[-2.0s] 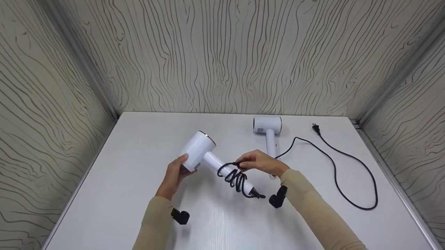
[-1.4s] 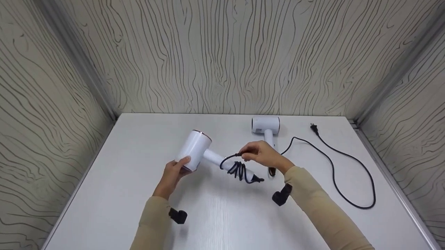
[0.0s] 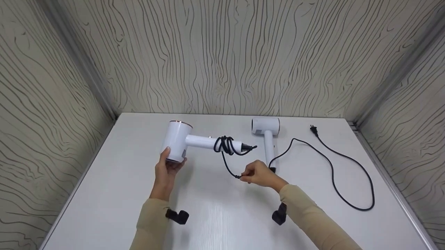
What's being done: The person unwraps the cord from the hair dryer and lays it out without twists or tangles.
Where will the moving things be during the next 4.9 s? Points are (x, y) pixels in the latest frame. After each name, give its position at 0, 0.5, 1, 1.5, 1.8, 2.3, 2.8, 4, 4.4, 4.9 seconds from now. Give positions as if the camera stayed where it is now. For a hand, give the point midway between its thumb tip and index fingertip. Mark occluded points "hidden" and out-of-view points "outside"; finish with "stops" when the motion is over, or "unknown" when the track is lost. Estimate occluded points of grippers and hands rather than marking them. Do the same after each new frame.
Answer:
white hair dryer with black cord: (193, 141) (193, 140) (192, 141) (201, 141) (201, 142) (199, 143) (200, 146) (199, 152) (192, 147) (185, 140)
left hand: (176, 153) (176, 152) (176, 153) (184, 153) (185, 154) (184, 154) (184, 155) (183, 161) (178, 158) (170, 156)
right hand: (247, 185) (248, 174) (247, 170) (241, 173) (241, 172) (241, 153) unknown

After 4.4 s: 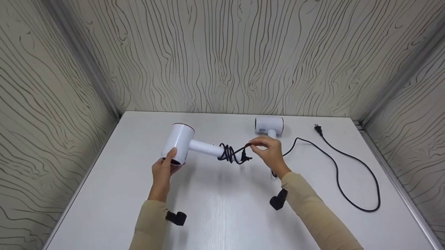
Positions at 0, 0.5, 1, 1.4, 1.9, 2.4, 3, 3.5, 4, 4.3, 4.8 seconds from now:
white hair dryer with black cord: (195, 146) (188, 139) (185, 135) (188, 137) (193, 140) (197, 140) (198, 141) (198, 143) (197, 147) (197, 151) (200, 155)
left hand: (181, 157) (173, 155) (169, 153) (171, 153) (177, 154) (181, 155) (181, 155) (182, 155) (180, 157) (181, 158) (185, 161)
right hand: (255, 150) (259, 156) (258, 166) (254, 174) (247, 180) (244, 178) (237, 164) (236, 158) unknown

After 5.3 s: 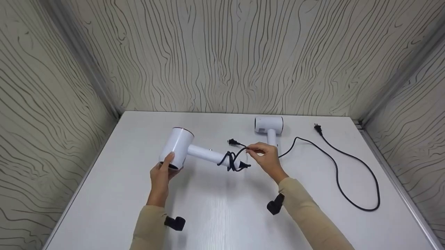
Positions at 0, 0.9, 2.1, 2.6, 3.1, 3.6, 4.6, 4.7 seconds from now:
white hair dryer with black cord: (193, 151) (181, 140) (182, 139) (183, 139) (183, 139) (185, 139) (181, 139) (180, 139)
left hand: (178, 161) (165, 155) (165, 154) (166, 154) (166, 153) (168, 153) (164, 154) (163, 154)
right hand: (252, 156) (251, 170) (253, 175) (256, 170) (254, 161) (253, 149) stops

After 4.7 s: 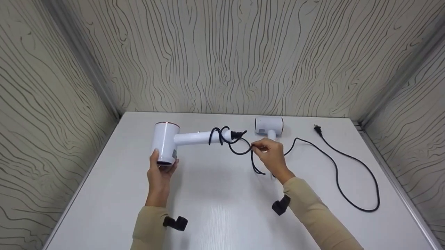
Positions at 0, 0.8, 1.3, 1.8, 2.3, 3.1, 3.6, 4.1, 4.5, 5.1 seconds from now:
right hand: (256, 152) (241, 177) (242, 173) (241, 174) (242, 171) (250, 159) (248, 152) (250, 150) (253, 148) (253, 151)

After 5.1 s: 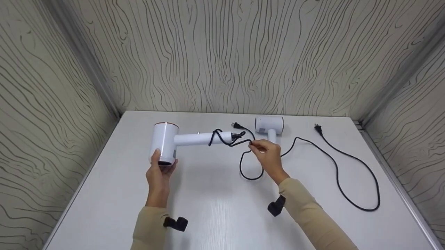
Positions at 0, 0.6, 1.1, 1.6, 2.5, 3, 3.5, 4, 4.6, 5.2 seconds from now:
white hair dryer with black cord: (181, 140) (177, 136) (181, 137) (184, 138) (182, 136) (184, 138) (184, 138) (187, 142) (190, 146) (183, 143)
right hand: (254, 150) (249, 160) (244, 165) (242, 167) (244, 163) (247, 158) (249, 149) (253, 145) (256, 142) (256, 143)

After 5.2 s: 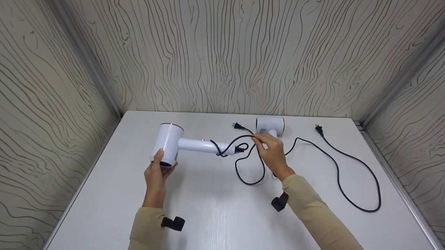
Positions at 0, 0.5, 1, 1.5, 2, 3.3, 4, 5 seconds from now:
white hair dryer with black cord: (184, 144) (176, 138) (175, 136) (178, 136) (177, 136) (179, 136) (183, 138) (186, 139)
left hand: (168, 157) (160, 155) (158, 154) (160, 153) (159, 153) (162, 153) (165, 153) (168, 153)
right hand: (257, 143) (253, 154) (251, 160) (248, 164) (249, 165) (254, 152) (252, 144) (248, 143)

